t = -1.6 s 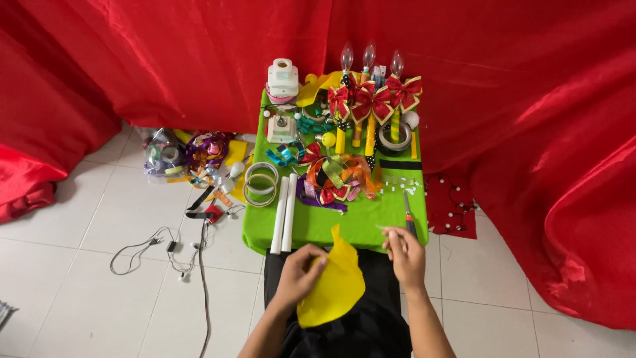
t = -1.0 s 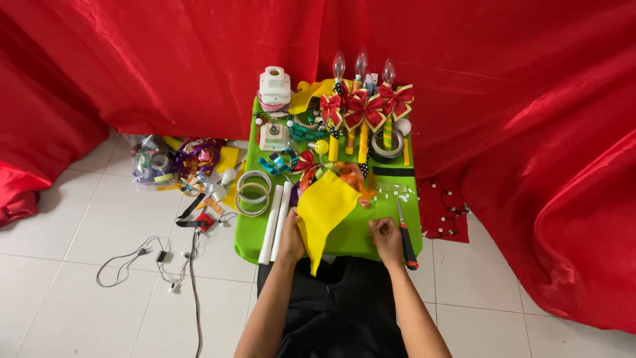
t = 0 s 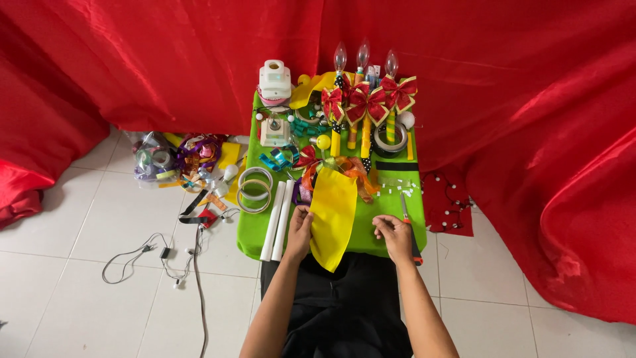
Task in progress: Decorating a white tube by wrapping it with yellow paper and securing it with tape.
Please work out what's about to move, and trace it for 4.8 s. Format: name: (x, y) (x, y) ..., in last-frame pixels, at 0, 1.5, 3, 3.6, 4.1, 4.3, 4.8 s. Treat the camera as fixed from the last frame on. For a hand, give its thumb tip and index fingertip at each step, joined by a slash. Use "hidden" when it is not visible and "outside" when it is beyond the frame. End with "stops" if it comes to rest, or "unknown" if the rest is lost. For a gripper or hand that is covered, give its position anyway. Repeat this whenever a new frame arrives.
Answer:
yellow paper sheet: (332, 214) (335, 216) (337, 217) (336, 217) (335, 217) (337, 219) (374, 251)
left hand: (308, 212)/(312, 215) (312, 211)/(314, 213) (314, 212)/(316, 213) (314, 212)/(316, 213) (313, 212)/(314, 213) (316, 217)/(318, 215) (356, 297)/(355, 290)
right hand: (375, 219)/(374, 219) (414, 191)/(411, 188) (416, 195)/(416, 186) (422, 184)/(419, 181) (408, 197)/(404, 196) (373, 240)/(365, 235) (369, 277)/(362, 258)

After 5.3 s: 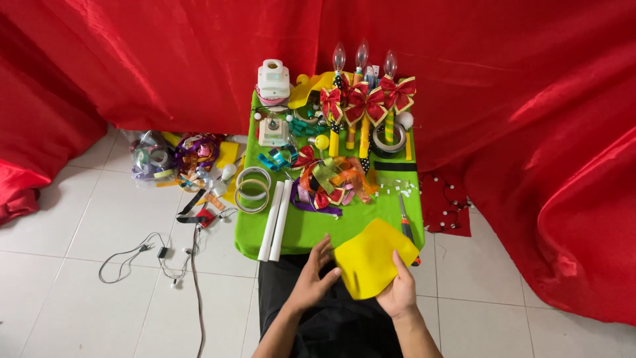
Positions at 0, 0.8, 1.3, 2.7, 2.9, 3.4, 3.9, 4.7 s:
yellow paper sheet: (374, 259) (372, 254) (394, 239) (345, 240) stops
left hand: (340, 271)/(330, 237) (331, 267)/(329, 257) (341, 278)/(344, 269) (339, 246)/(322, 233) (339, 243)/(318, 227) (347, 251)/(342, 229) (344, 252)/(331, 225) (344, 255)/(332, 227)
right hand: (396, 255)/(379, 244) (411, 250)/(399, 236) (365, 251)/(372, 227) (354, 239)/(370, 220) (356, 238)/(372, 218) (356, 240)/(374, 220) (357, 241)/(375, 219) (337, 227)/(334, 216)

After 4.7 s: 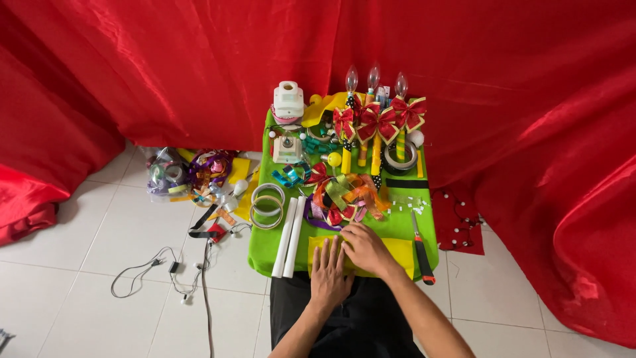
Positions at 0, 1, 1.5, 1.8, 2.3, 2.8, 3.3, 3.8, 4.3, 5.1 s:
left hand: (353, 273)/(341, 244) (354, 272)/(343, 242) (353, 262)/(339, 238) (306, 262)/(303, 250) (268, 270)/(259, 264) (299, 270)/(286, 260) (299, 268)/(287, 259) (307, 268)/(298, 254) (365, 272)/(353, 245) (276, 234)/(269, 224)
right hand: (346, 244)/(343, 233) (368, 253)/(369, 241) (366, 267)/(374, 245) stops

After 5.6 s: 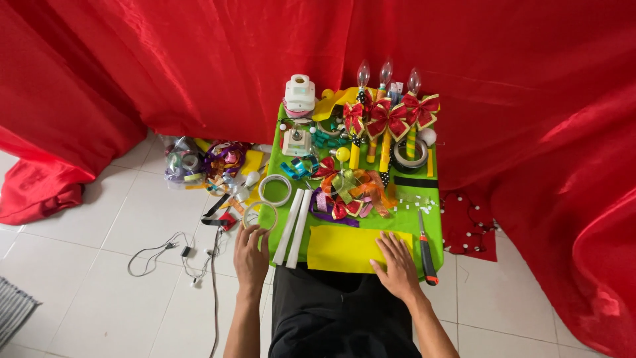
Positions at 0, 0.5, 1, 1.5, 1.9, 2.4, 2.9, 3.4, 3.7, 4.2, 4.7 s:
white tape roll: (275, 190) (275, 190) (276, 191) (329, 229) (352, 291) (354, 279) (354, 279) (360, 275) stops
thin beige tape roll: (260, 217) (270, 224) stops
left hand: (267, 235)/(266, 233) (279, 237)/(268, 225) (282, 207)/(280, 203) (314, 248)/(318, 239) (335, 290)/(341, 288) (354, 289)/(349, 273) (348, 281)/(347, 272) (354, 289)/(345, 269) (352, 288)/(346, 276) (348, 288)/(346, 278) (342, 284)/(343, 274)
right hand: (372, 261)/(377, 239) (373, 260)/(378, 238) (372, 260)/(378, 238) (370, 273)/(373, 251) (363, 293)/(361, 293) (363, 287)/(362, 288) (359, 287)/(359, 287) (373, 280)/(371, 281) (368, 282)/(367, 283) stops

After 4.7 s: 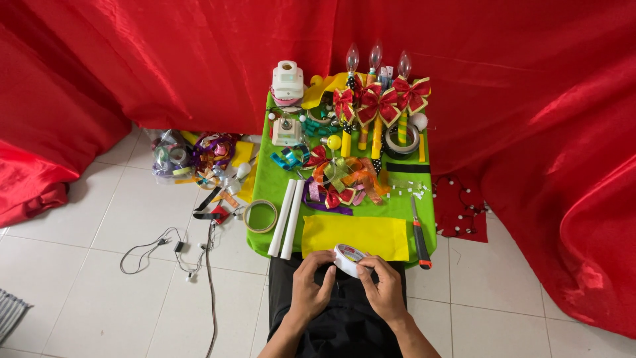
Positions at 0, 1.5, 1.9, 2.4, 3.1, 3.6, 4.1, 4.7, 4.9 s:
white tape roll: (351, 261) (348, 264) (352, 281) (343, 266) (331, 253) (320, 242) stops
scissors with black and red handle: (419, 233) (419, 233) (419, 233) (418, 232) (423, 230) (376, 267) (374, 270) (366, 275) (365, 274)
left hand: (335, 270)/(335, 260) (335, 266)/(334, 262) (343, 309)/(356, 270) (345, 285)/(347, 270) (335, 270)/(333, 259) (314, 249)/(328, 252) (315, 249)/(326, 253) (321, 257)/(330, 251) (324, 261)/(332, 251)
right hand: (357, 269)/(358, 267) (351, 274)/(354, 272) (364, 278)/(364, 282) (411, 241)/(422, 228) (417, 241)/(426, 230) (383, 282)/(382, 267) (381, 284)/(380, 269) (378, 289)/(373, 274) (380, 287)/(374, 273)

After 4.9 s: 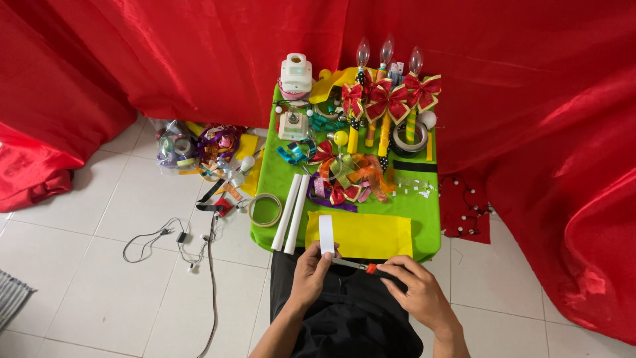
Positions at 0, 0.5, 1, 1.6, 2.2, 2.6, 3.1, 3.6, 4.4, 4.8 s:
white tape roll: (326, 235) (329, 237) (332, 239) (331, 238) (334, 239) (335, 239) (332, 238) (315, 233) (268, 198) (276, 190)
scissors with black and red handle: (373, 270) (369, 267) (367, 267) (365, 266) (361, 264) (361, 263) (361, 263) (406, 247) (428, 234) (424, 231)
left hand: (330, 254)/(337, 245) (333, 258)/(340, 250) (335, 260)/(342, 253) (335, 260)/(342, 252) (338, 261)/(345, 254) (337, 261)/(344, 251) (336, 260)/(343, 249) (317, 252)/(326, 240) (281, 205)/(274, 200) (285, 201)/(288, 194)
right hand: (385, 283)/(379, 269) (382, 281)/(376, 267) (381, 281)/(374, 267) (380, 280)/(373, 265) (374, 277)/(369, 264) (375, 275)/(369, 263) (374, 274)/(369, 261) (408, 260)/(415, 246) (427, 248)/(433, 237) (422, 243)/(428, 233)

